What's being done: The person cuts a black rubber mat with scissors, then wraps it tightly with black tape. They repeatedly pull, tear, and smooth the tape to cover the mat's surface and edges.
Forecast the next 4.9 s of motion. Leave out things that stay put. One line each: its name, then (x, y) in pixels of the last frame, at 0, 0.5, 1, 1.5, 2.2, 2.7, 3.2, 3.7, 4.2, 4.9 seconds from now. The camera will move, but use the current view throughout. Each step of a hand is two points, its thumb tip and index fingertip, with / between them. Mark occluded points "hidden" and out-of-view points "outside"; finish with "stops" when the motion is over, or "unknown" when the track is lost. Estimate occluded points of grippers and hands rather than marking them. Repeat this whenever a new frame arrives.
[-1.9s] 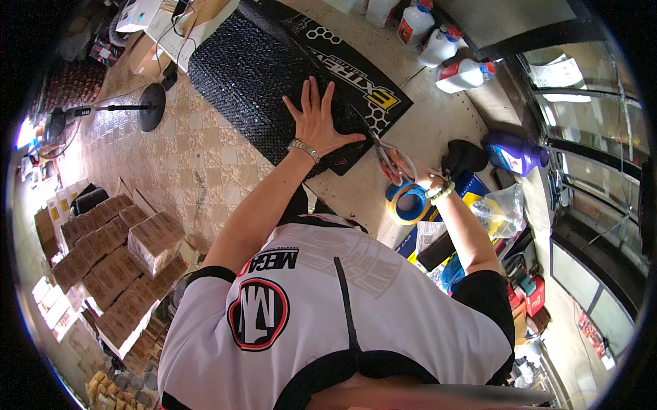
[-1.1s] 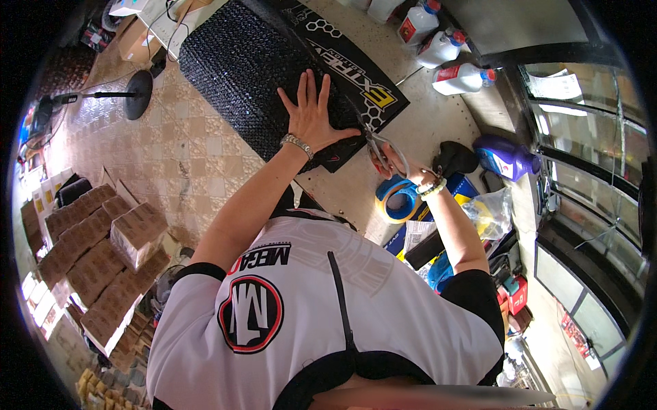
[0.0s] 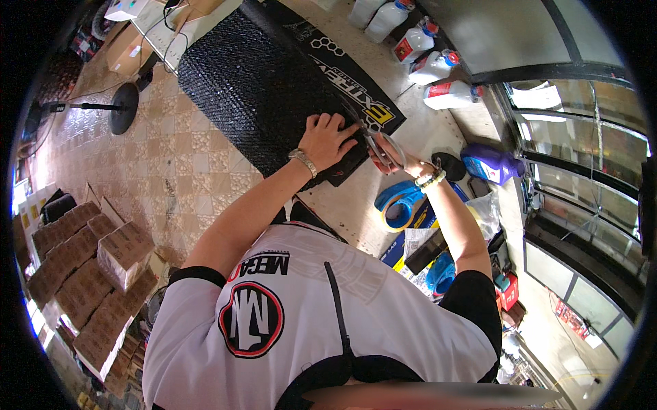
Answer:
large black bubble wrap sheet: (259, 90) (260, 96) (259, 97) (263, 100) (266, 93) (209, 131) (209, 116) (236, 69) (215, 95) (245, 165)
metal scissors: (371, 133) (362, 120) (321, 69) (319, 61) outside (416, 146) (413, 153) stops
black TRC Racing box: (351, 100) (351, 100) (351, 100) (351, 100) (351, 100) (351, 100) (309, 82) (376, 44) (360, 40) (360, 40)
left hand: (353, 142)/(356, 128) (354, 145)/(354, 133) (358, 146)/(366, 127) (359, 146)/(368, 128) (352, 132)/(355, 110) (200, 148)/(196, 147) (211, 61)/(206, 51) (240, 11)/outside (155, 87)/(166, 61) (185, 136)/(197, 131)
right hand: (378, 134)/(377, 158) (359, 126)/(361, 136) (315, 71)/(323, 85) (328, 58)/(331, 84) outside (405, 157)/(421, 160) (378, 181)/(381, 175) (465, 100)/(450, 129) (213, 155)/(221, 130) (237, 217)/(248, 210)

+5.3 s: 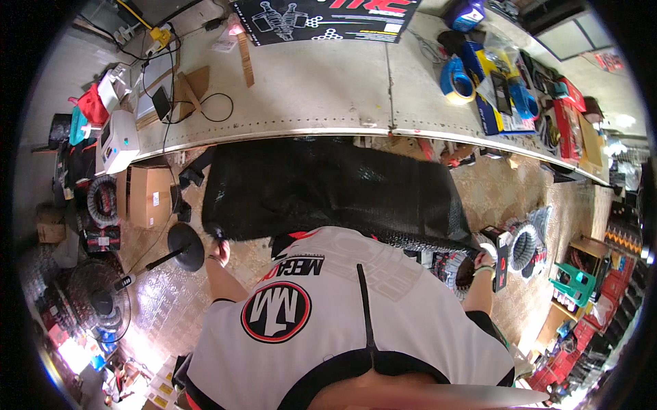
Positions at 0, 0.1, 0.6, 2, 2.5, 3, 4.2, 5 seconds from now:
large black bubble wrap sheet: (334, 193) (322, 188) (327, 89) (346, 125) (346, 125) (346, 125) (346, 125) (448, 103)
metal scissors: (428, 49) (428, 49) hidden hidden hidden hidden (464, 20) (520, 148)
black TRC Racing box: (326, 18) (326, 18) (326, 18) (325, 97) (323, 82) (324, 83) (420, 33) (434, 83)
left hand: (212, 232)/(216, 231) (185, 203)/(189, 202) (196, 68)/(202, 60) (240, 88)/(246, 87) (241, 70)/(242, 76) (237, 73)/(238, 79) (464, 32)/outside (485, 148)/(505, 155)
right hand: (487, 243)/(485, 243) (509, 209)/(505, 208) (502, 77)/(495, 77) (412, 85)/(410, 91) (413, 70)/(413, 77) (415, 77)/(416, 84) outside (533, 172)/(529, 161)

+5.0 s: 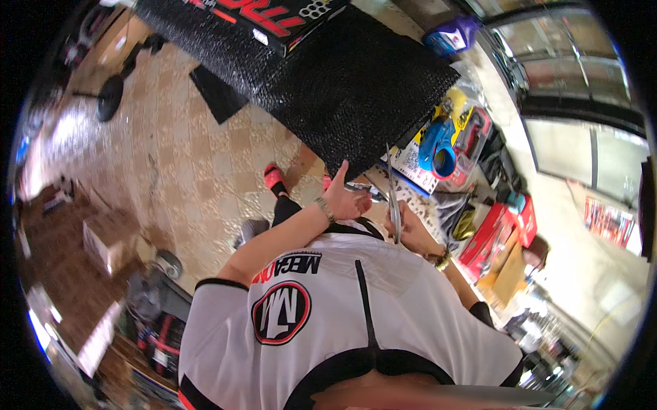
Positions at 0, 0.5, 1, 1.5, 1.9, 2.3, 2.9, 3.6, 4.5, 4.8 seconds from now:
large black bubble wrap sheet: (334, 87) (336, 104) (336, 104) (333, 101) (334, 97) (322, 90) (315, 60) (227, 47) (194, 11) (184, 8)
metal scissors: (392, 195) (429, 212) (400, 187) (400, 181) (364, 144) (306, 90) (281, 80) (281, 75) (218, 32) (222, 33)
narrow black bubble wrap strip: hidden hidden hidden hidden hidden (328, 157) (267, 120) (248, 91) (217, 68) (198, 51)
left hand: (345, 162)/(367, 187) (359, 167)/(361, 171) (361, 162)/(370, 162) (367, 164)/(370, 165) (370, 168)/(374, 169) (379, 178)/(379, 176) (233, 108)/(247, 115) (256, 98)/(254, 104) (194, 60)/(210, 65) (185, 53)/(186, 64)
right hand: (380, 227)/(389, 214) (439, 216)/(419, 227) (410, 193)/(409, 211) (409, 181)/(413, 207) (368, 138)/(385, 166) (302, 82)/(328, 106) (276, 79)/(300, 97) (276, 71)/(293, 91) (210, 34)/(229, 44) (213, 32)/(229, 45)

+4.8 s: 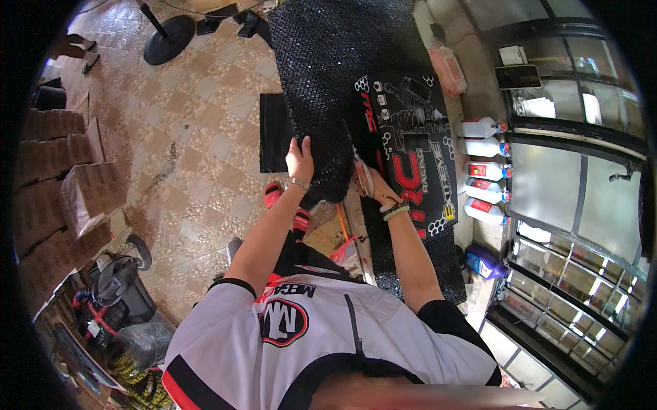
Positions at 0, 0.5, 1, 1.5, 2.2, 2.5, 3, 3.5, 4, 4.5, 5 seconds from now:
large black bubble wrap sheet: (339, 77) (353, 52) (363, 37) (367, 60) (367, 60) (367, 60) (367, 60) (365, 48) (424, 143) (425, 148) (436, 252)
metal scissors: (358, 164) (344, 105) (321, 25) (409, 57) (405, 171) (402, 183) (397, 183) (452, 229) (462, 232) stops
narrow black bubble wrap strip: (324, 159) (314, 135) (304, 107) (233, 143) (265, 113) (238, 92) hidden hidden hidden hidden hidden
left hand: (306, 138)/(294, 140) (301, 143)/(288, 142) (300, 168)/(290, 165) (216, 170)/(206, 165) (265, 105)/(262, 100) (263, 65)/(261, 63) (251, 75)/(250, 80) (326, 10)/(316, 20) (362, 162)/(376, 164) (362, 167)/(366, 166) (352, 172)/(354, 164)
right hand: (355, 161)/(353, 177) (339, 100)/(342, 124) (315, 23)/(325, 46) (401, 65)/(412, 77) (394, 177)/(404, 182) (389, 187)/(402, 193) (387, 185)/(399, 189) (452, 234)/(456, 233) (446, 172)/(443, 172) (459, 220)/(472, 234) (416, 320)/(411, 336)

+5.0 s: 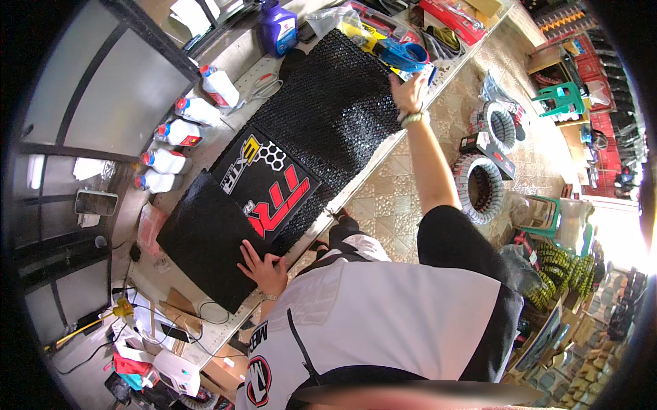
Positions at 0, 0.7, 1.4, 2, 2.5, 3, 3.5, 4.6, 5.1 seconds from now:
large black bubble wrap sheet: (298, 138) (271, 161) (226, 221) stops
blue tape dispenser with tape roll: hidden (333, 113) (309, 142) (259, 285) (261, 293) (211, 287) (201, 269) stops
left hand: (282, 258)/(276, 261) (284, 254)/(274, 258) (287, 236)/(231, 199) (269, 317)/(230, 288) (268, 326)/(228, 301) (219, 289)/(188, 281) (205, 244)/(180, 260) (248, 242)/(237, 246) (266, 225)/(244, 227)
right hand: (394, 76)/(417, 72) (333, 134)/(339, 115) (318, 217)/(324, 188) (240, 247)/(244, 250) (241, 259)/(243, 258) (183, 188)/(181, 186) (183, 244)/(193, 243) (208, 169)/(215, 164) (217, 175)/(218, 166)

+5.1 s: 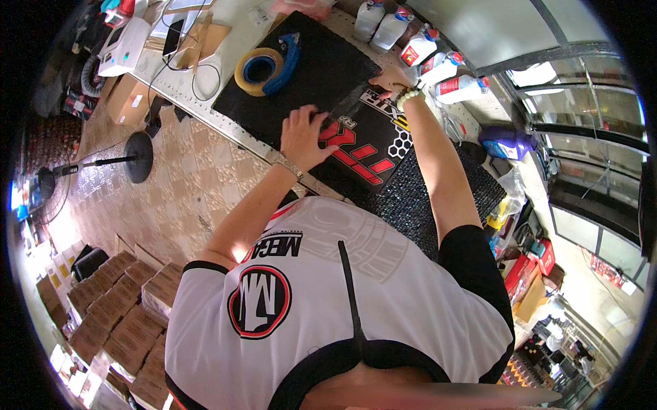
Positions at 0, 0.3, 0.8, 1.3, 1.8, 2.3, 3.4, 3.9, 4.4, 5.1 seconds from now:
large black bubble wrap sheet: (323, 87) (323, 87) (323, 87) (323, 87) (407, 176) (351, 120) (324, 105) (319, 105) stops
blue tape dispenser with tape roll: (267, 69) (267, 69) (267, 69) (267, 69) (267, 69) (267, 69) (274, 56) (320, 115) (308, 129) (262, 47)
left hand: (329, 141)/(324, 116) (328, 134)/(339, 115) (341, 154)/(345, 127) (340, 163)/(340, 127) (397, 142)/(411, 111) (316, 99)/(322, 91) (290, 73)/(275, 36) (315, 137)/(321, 99) (294, 137)/(308, 110) (286, 50)/(278, 26)
right hand: (369, 80)/(376, 81) (370, 81)/(377, 77) (380, 89)/(395, 79) (421, 118)/(454, 122) (433, 257)/(436, 270) (286, 136)/(298, 122) (295, 100)/(319, 80) (374, 83)/(359, 79) (378, 108)/(372, 108) (298, 99)/(292, 87)

